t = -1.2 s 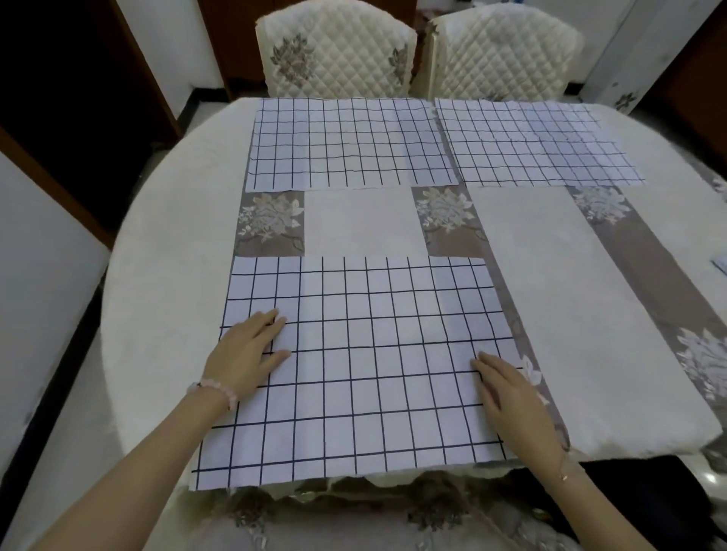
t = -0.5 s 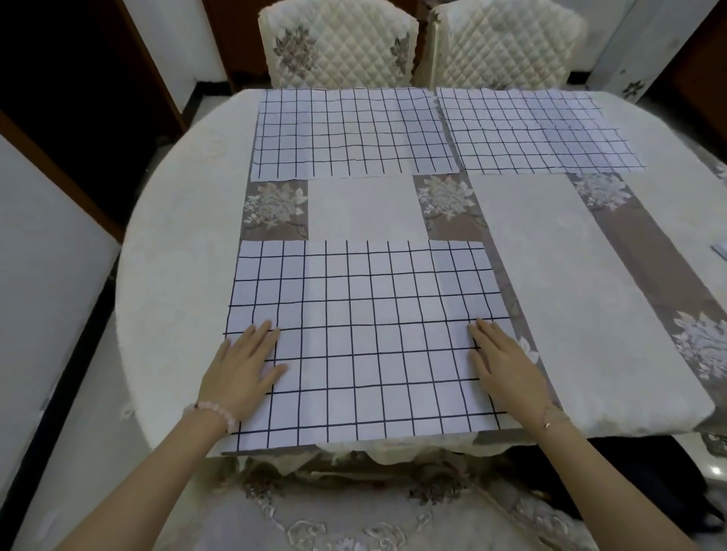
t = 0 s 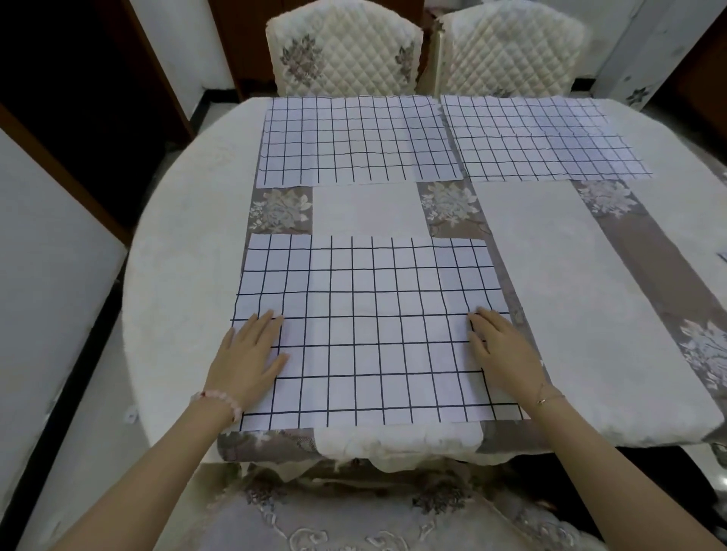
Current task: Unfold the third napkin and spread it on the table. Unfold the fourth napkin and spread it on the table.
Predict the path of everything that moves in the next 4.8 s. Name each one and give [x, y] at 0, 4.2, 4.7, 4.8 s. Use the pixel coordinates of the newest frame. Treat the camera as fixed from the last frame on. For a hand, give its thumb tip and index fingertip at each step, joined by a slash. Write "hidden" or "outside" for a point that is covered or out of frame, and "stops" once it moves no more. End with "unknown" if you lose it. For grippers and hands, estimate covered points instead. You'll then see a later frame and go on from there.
white grid-pattern napkin: [370, 322] hidden outside outside
left hand: [289, 350]/[278, 315] outside outside outside
right hand: [474, 333]/[471, 316] outside outside outside

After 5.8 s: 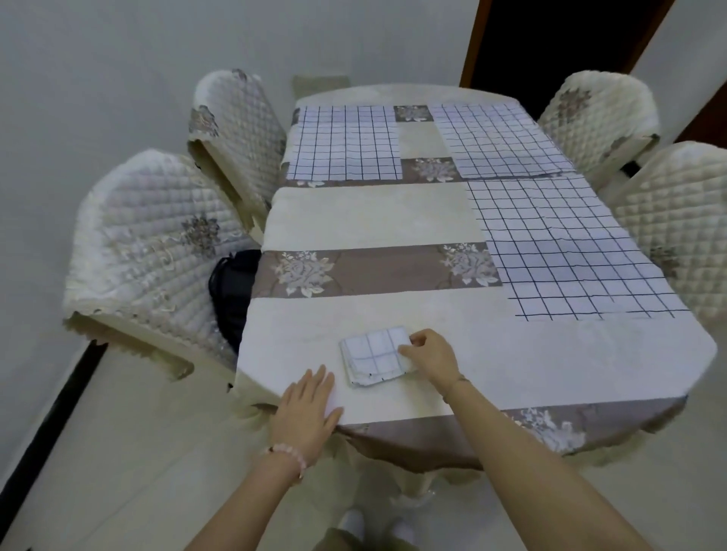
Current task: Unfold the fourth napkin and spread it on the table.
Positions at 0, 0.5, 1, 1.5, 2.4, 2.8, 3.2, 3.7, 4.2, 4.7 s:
white grid-pattern napkin: [376, 356] [393, 364] [406, 373] [408, 381] [410, 394] [425, 382] [423, 387] [416, 389] [408, 417] [359, 388]
left hand: [335, 394]/[324, 410] [339, 403]/[332, 368] [412, 383]/[409, 359] [369, 366]/[368, 383] [371, 362]/[369, 347] [420, 378]/[429, 370] [422, 383]/[425, 390] [366, 348]/[371, 355] [339, 329]/[343, 338] [299, 328]/[300, 332]
right hand: [400, 348]/[409, 342] [422, 355]/[424, 360] [429, 365]/[414, 361] [439, 373]/[438, 364] [440, 383]/[429, 382] [429, 367]/[420, 362] [416, 369]/[418, 366] [451, 368]/[446, 369] [472, 363]/[470, 356] [414, 406]/[406, 404]

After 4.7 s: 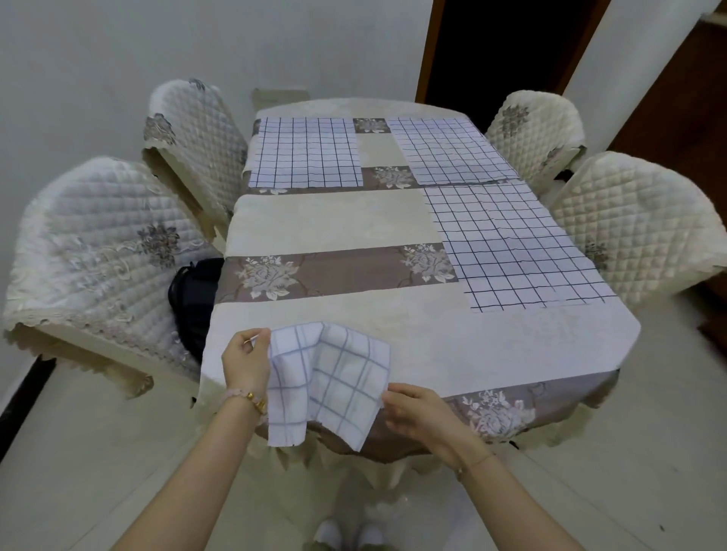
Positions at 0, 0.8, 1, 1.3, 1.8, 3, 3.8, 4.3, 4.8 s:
white grid-pattern napkin: [326, 381] [321, 392] [321, 391] [341, 399] [358, 410] [344, 379] [339, 386] [366, 369] [352, 377]
left hand: [265, 327]/[266, 330] [396, 415]/[377, 390] [377, 401]/[375, 403] [342, 372]/[342, 380] [270, 319]/[258, 336] [251, 336]/[249, 339] [426, 388]/[424, 374] [299, 332]/[294, 328] [253, 299]/[252, 299]
right hand: [379, 393]/[371, 392] [384, 393]/[372, 375] [382, 395]/[375, 378] [387, 389]/[379, 394] [448, 347]/[444, 346] [448, 405]/[444, 404] [426, 380]/[417, 384] [464, 372]/[459, 376] [484, 312]/[477, 323]

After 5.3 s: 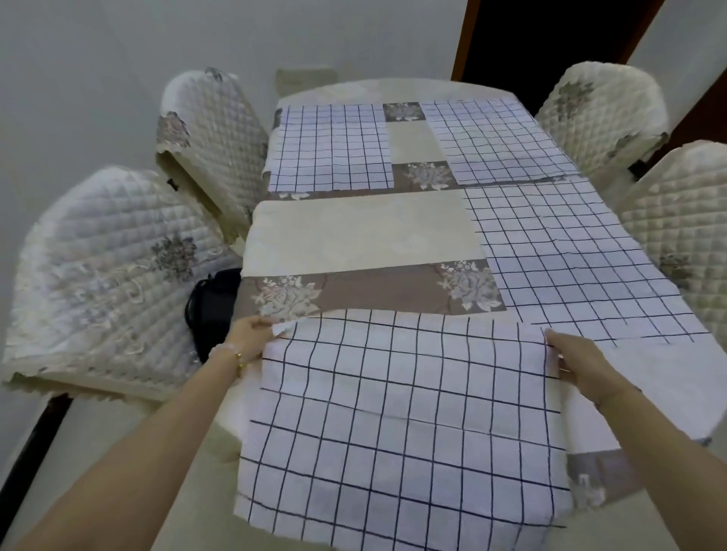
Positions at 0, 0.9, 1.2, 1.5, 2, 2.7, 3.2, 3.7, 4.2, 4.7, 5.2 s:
white grid-pattern napkin: [403, 423] [418, 440] [412, 456] [398, 470] outside outside outside outside outside [35, 136] [192, 173]
left hand: [282, 328]/[278, 327] [283, 416]/[279, 408] [272, 433]/[265, 422] [256, 510]/[255, 465] outside outside outside outside outside [52, 47]/[62, 49] [224, 84]/[228, 74]
right hand: [541, 331]/[538, 343] [561, 389]/[555, 398] [555, 501]/[551, 490] [537, 484]/[537, 492] [351, 461]/[364, 473] outside outside outside [30, 185]/[37, 199] [91, 138]/[87, 138] [224, 235]/[224, 222]

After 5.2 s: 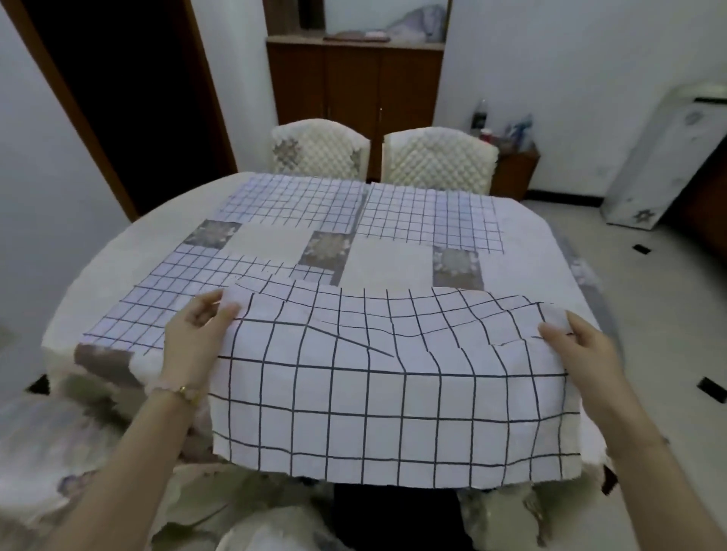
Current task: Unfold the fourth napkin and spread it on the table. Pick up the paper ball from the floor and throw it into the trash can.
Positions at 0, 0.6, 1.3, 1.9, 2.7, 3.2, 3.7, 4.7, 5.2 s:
white grid-pattern napkin: [392, 381] [420, 339] [427, 337] [427, 333] [429, 336] [425, 333] [429, 334] [401, 361] hidden
left hand: [243, 303]/[232, 288] [332, 311]/[326, 306] [341, 311]/[331, 308] [332, 317]/[326, 312] [366, 338]/[363, 312] [395, 388]/[399, 376] [374, 415]/[378, 392] [169, 499]/[180, 491] outside
right hand: [541, 325]/[532, 319] [527, 353]/[524, 357] [531, 346]/[534, 359] [535, 348]/[542, 351] [506, 414]/[507, 387] [481, 360]/[474, 343] [494, 343]/[493, 328] [262, 422]/[258, 441] outside

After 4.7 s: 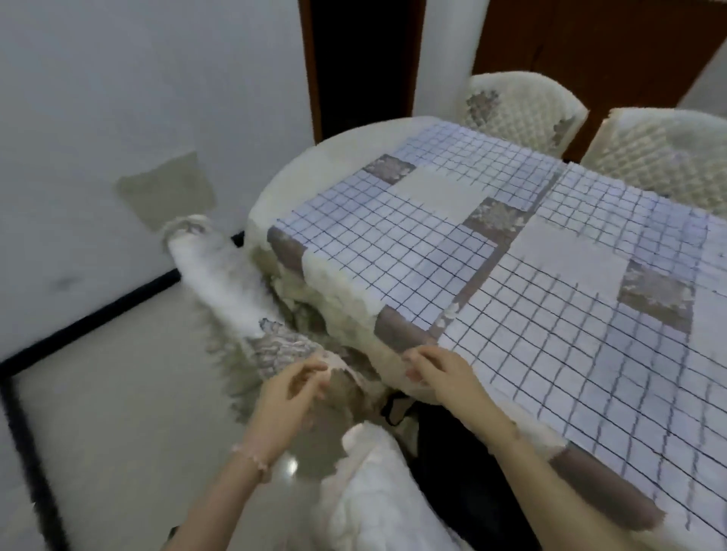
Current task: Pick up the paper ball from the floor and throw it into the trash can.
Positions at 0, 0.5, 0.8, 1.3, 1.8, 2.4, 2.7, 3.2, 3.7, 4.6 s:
crumpled white paper ball: hidden [187, 288] [187, 288] [187, 288] [187, 288] [187, 288] [187, 288] [187, 288] [192, 288] [185, 247]
crumpled white paper ball: hidden [255, 268] [255, 268] [255, 268] [255, 268] [255, 268] [255, 268] [255, 268] [254, 269] [240, 252]
left hand: [327, 374]/[337, 373] outside outside outside unknown
right hand: [413, 354]/[403, 368] [112, 474]/[104, 488] [190, 517]/[186, 529] [141, 406]/[135, 413] unknown

